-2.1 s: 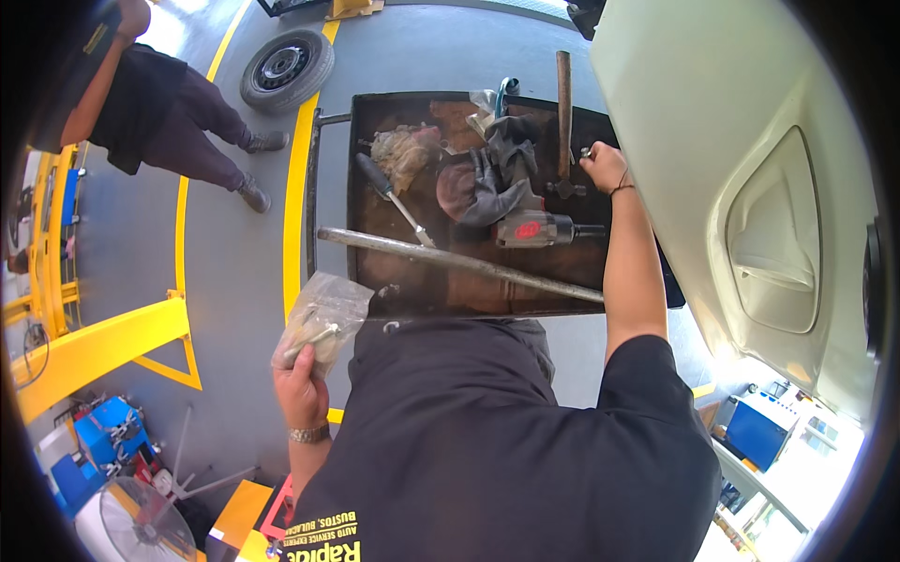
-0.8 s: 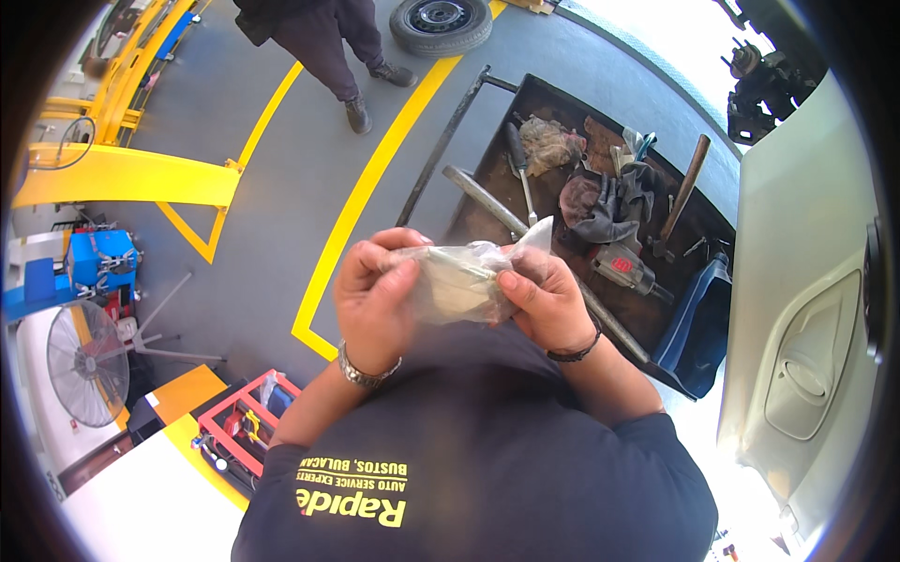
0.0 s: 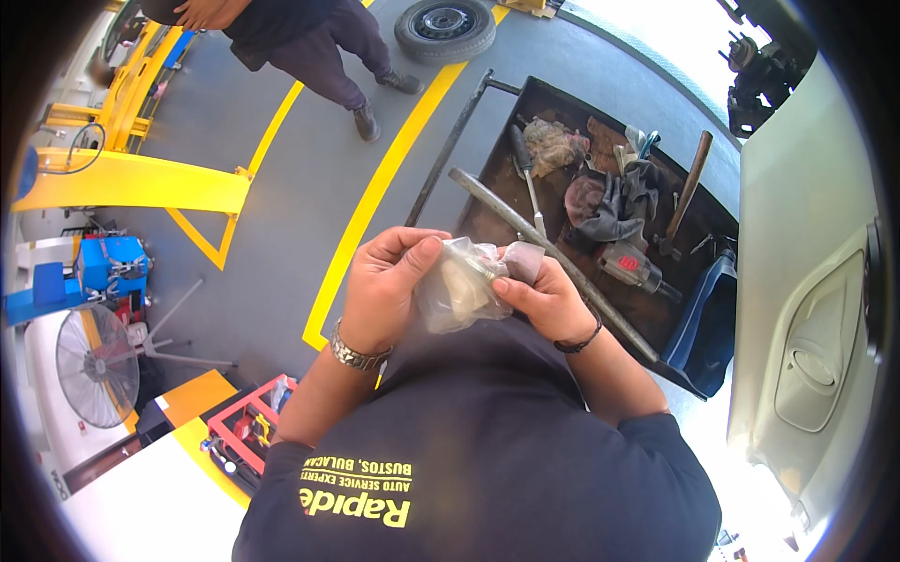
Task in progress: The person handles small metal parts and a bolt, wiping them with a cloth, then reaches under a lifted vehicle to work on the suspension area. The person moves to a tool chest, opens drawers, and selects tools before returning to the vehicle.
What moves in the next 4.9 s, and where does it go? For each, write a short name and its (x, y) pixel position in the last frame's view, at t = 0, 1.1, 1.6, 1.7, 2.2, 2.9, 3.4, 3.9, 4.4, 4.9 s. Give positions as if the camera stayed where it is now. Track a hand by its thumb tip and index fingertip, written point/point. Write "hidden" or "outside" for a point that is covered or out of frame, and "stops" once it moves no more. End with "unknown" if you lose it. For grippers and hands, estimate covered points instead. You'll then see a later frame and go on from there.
clear plastic parts bag: (464, 284) (460, 299) (699, 255) (696, 262) (695, 241) (681, 267) (687, 273) stops
smooth shiny caliper pin: (471, 259) (423, 258) (350, 277) (358, 282) (375, 276) (373, 293) (377, 314) (356, 342) (421, 231) (415, 212)
clear plastic bag with barcode label: (634, 145) (634, 145) (634, 145) (634, 145) (634, 145) (634, 145) (633, 148) (631, 120) (520, 141) (483, 176)
stepped shiny caliper pin: hidden hidden hidden hidden hidden hidden hidden hidden (508, 193) (493, 237)
left hand: (429, 241)/(441, 234) (377, 258)/(390, 239) (320, 258)/(337, 248) (329, 258)/(345, 251) (350, 247)/(367, 241) (347, 268)/(362, 262) (363, 282)/(379, 286) (342, 315)/(357, 313) (444, 241)/(437, 215) (442, 206)/(453, 199)
right hand: (497, 284)/(479, 263) (489, 288)/(477, 278) (701, 273)/(703, 267) (695, 281)/(700, 272) (681, 257)/(684, 240) (694, 255)/(699, 244) (624, 172)/(623, 163) (620, 128)/(618, 115) (548, 188)/(566, 173) (522, 233)/(498, 220)

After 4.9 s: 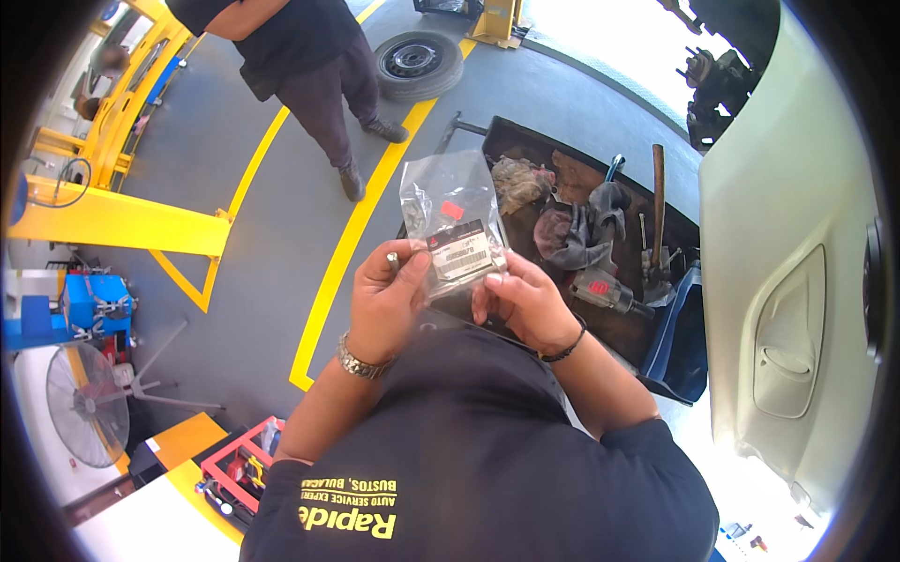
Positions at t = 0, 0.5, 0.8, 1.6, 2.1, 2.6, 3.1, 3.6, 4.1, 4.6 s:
smooth shiny caliper pin: (394, 261) (406, 272) (374, 271) (422, 337) (419, 322) (363, 308) (345, 318) (381, 360) (295, 348) (303, 393)
clear plastic bag with barcode label: (453, 225) (469, 235) (452, 268) (475, 366) (480, 370) (448, 350) (417, 355) (435, 376) (554, 215) (573, 205)
stepped shiny caliper pin: (465, 280) (446, 267) (414, 286) (466, 354) (469, 348) (426, 330) (390, 327) (424, 363) (292, 329) (307, 381)
left hand: (418, 255)/(427, 247) (436, 279)/(437, 261) (399, 266)/(403, 267) (448, 333)/(450, 328) (446, 323)/(457, 313) (372, 296)/(389, 301) (337, 298)/(359, 302) (345, 318)/(382, 338) (246, 326)/(271, 324) (267, 374)/(289, 372)
right hand: (492, 274)/(470, 263) (481, 267)/(456, 287) (450, 394)/(456, 337) (453, 402)/(473, 335) (471, 419)/(501, 363) (440, 393)/(463, 346) (426, 375)/(428, 342) (446, 387)/(472, 379) (566, 217)/(567, 202) (590, 195)/(588, 188)

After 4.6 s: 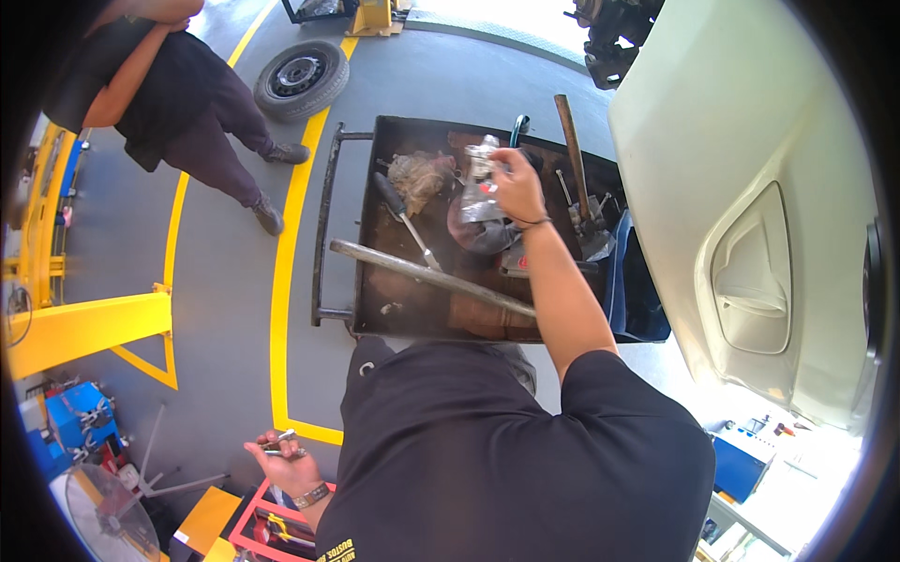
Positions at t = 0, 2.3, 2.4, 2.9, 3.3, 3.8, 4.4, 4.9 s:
smooth shiny caliper pin: (281, 452) (297, 426) (318, 422) (319, 377) (327, 375) (369, 414) (399, 418) (330, 348)
stepped shiny caliper pin: (280, 440) (311, 411) (322, 394) (343, 332) (356, 352) (383, 382) (413, 390) (401, 327)
left hand: (243, 446)/(261, 437) (271, 412)/(285, 399) (279, 401)/(288, 381) (301, 366)/(300, 325) (344, 386)/(313, 360) (378, 413)/(351, 401) (402, 412)/(376, 409) (337, 359)/(331, 332)
right hand: (496, 169)/(493, 162) (559, 211)/(584, 196) (500, 237)/(507, 210) (374, 362)/(365, 347) (388, 381)/(370, 359) (385, 389)/(363, 374) (406, 377)/(380, 368) (413, 349)/(408, 326)

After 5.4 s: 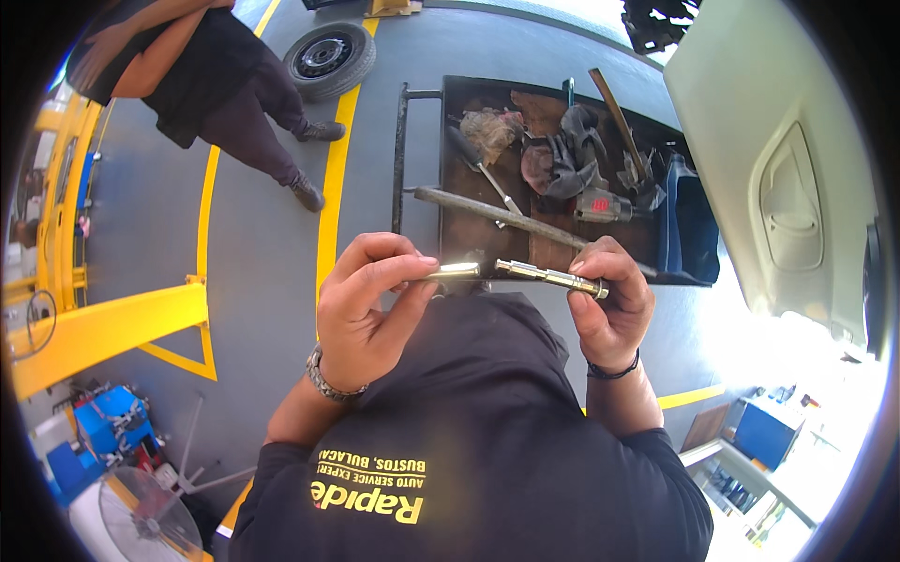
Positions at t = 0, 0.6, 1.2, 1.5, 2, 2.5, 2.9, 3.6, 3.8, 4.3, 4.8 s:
smooth shiny caliper pin: (447, 271) (435, 279) (419, 259) (418, 231) (416, 229) (403, 231) (395, 236) (384, 229) (384, 227) (369, 208) (431, 219)
stepped shiny caliper pin: (551, 278) (524, 295) (530, 283) (523, 277) (518, 273) (501, 273) (495, 276) (485, 276) (482, 273) (467, 269) (541, 233)
left hand: (427, 281)/(430, 262) (414, 279)/(424, 266) (409, 272)/(411, 235) (410, 248)/(408, 195) (430, 253)/(412, 178) (439, 268)/(408, 189) (440, 271)/(402, 195) (431, 263)/(392, 184) (434, 264)/(395, 182) (401, 236)/(396, 184) (443, 262)/(448, 228)
right hand: (568, 293)/(578, 270) (545, 307)/(550, 284) (546, 297)/(551, 275) (537, 296)/(546, 274) (526, 290)/(537, 266) (511, 291)/(521, 268) (507, 295)/(515, 271) (511, 291)/(490, 289) (529, 273)/(490, 304) (505, 279)/(486, 297) (552, 245)/(555, 227)

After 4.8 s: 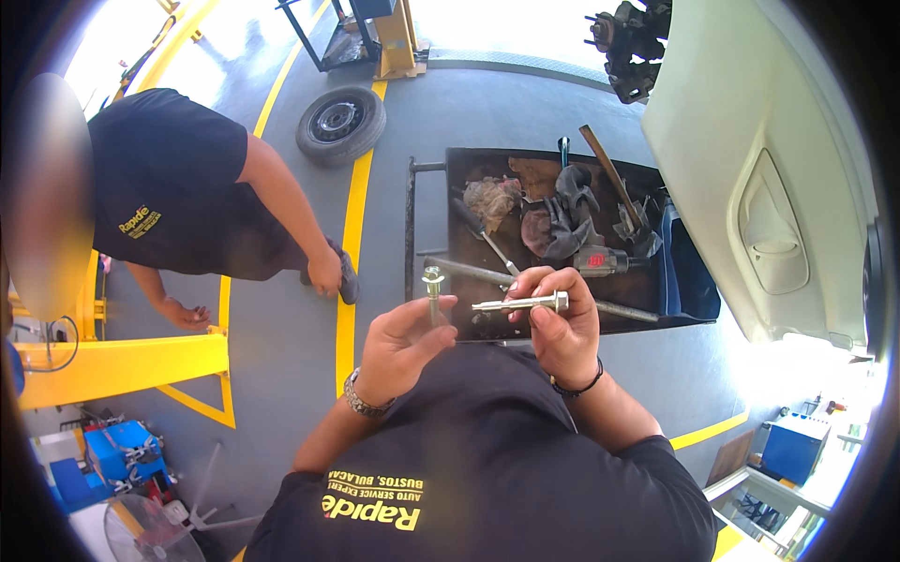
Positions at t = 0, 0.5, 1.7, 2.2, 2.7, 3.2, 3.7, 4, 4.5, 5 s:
smooth shiny caliper pin: (433, 292) (432, 297) (464, 379) (468, 392) (464, 388) (426, 347) (440, 360) (424, 354) (431, 365) (435, 385)
stepped shiny caliper pin: (523, 302) (493, 302) (505, 361) (509, 380) (504, 377) (480, 327) (491, 344) (472, 336) (462, 340) (459, 356)
left hand: (444, 329)/(448, 299) (439, 317)/(451, 283) (512, 369)/(516, 348) (508, 383)/(518, 358) (503, 377)/(509, 358) (468, 344)/(463, 317) (482, 355)/(479, 336) (470, 345)/(460, 323) (460, 352)/(435, 335) (459, 370)/(437, 353)
right hand: (532, 312)/(536, 295) (501, 308)/(485, 283) (500, 365)/(497, 342) (493, 364)/(499, 350) (488, 360)/(491, 343) (501, 336)/(507, 317) (503, 352)/(506, 331) (508, 330)/(512, 302) (639, 209)/(642, 210) (637, 191)/(642, 188)

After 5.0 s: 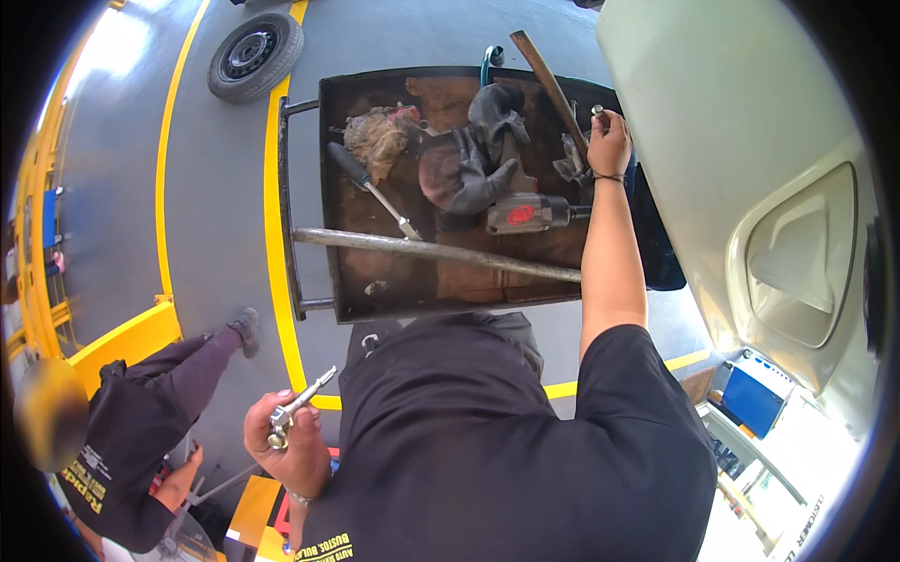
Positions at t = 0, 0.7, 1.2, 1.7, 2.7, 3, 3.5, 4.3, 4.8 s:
smooth shiny caliper pin: (277, 438) (300, 448) (304, 449) (330, 354) (322, 375) hidden hidden (255, 451) (255, 457)
stepped shiny caliper pin: (304, 396) (327, 405) (330, 408) (362, 368) (340, 379) hidden hidden (274, 456) (269, 454)
pair of dull caliper pins: (600, 115) (608, 115) (579, 98) (419, 301) (412, 352) (395, 358) (351, 423) (353, 443) (346, 440)
left hand: (303, 416)/(278, 396) (328, 421)/(304, 406) (335, 422)/(311, 409) (340, 352)/(353, 327) (326, 376)/(336, 339) (286, 518)/(296, 519) unknown
right hand: (594, 117)/(600, 114) (588, 112)/(602, 107) (568, 97)/(580, 97) (419, 262)/(406, 274) (401, 343)/(380, 305) (389, 353)/(368, 317) (343, 425)/(322, 353) (347, 441)/(327, 380) (343, 426)/(310, 384)

